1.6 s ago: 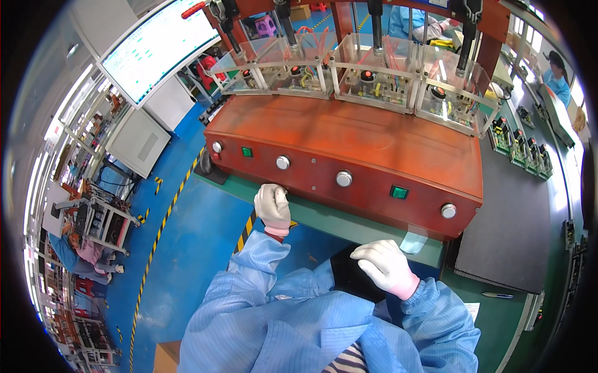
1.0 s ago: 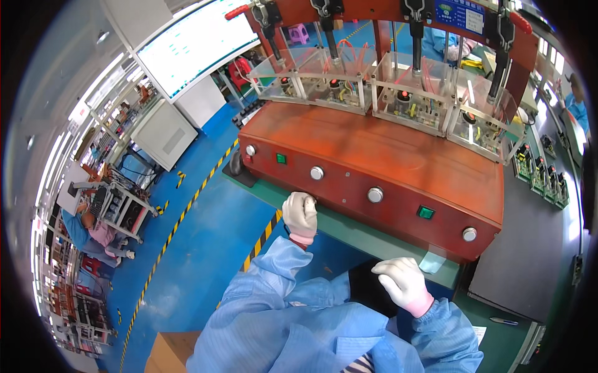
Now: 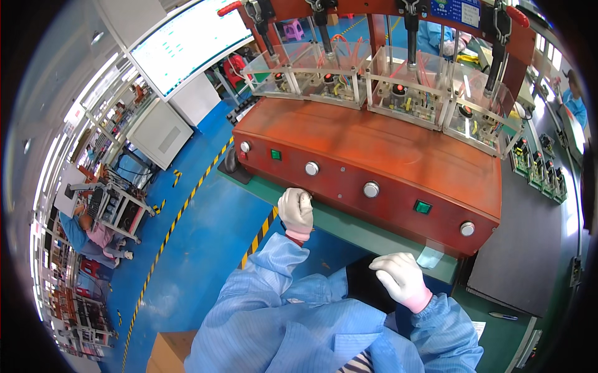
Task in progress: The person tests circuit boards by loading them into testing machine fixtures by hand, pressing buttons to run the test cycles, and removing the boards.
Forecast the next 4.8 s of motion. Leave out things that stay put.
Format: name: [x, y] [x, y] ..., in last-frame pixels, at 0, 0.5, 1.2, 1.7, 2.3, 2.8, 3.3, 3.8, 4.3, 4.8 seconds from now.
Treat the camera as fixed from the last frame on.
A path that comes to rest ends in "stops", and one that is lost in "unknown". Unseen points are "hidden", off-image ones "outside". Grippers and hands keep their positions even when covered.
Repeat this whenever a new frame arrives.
green circuit board with metal side rails: [530, 349] [530, 349] [530, 349] [530, 349] [521, 358] [557, 278] [531, 253] [535, 246] [540, 237] [540, 237]

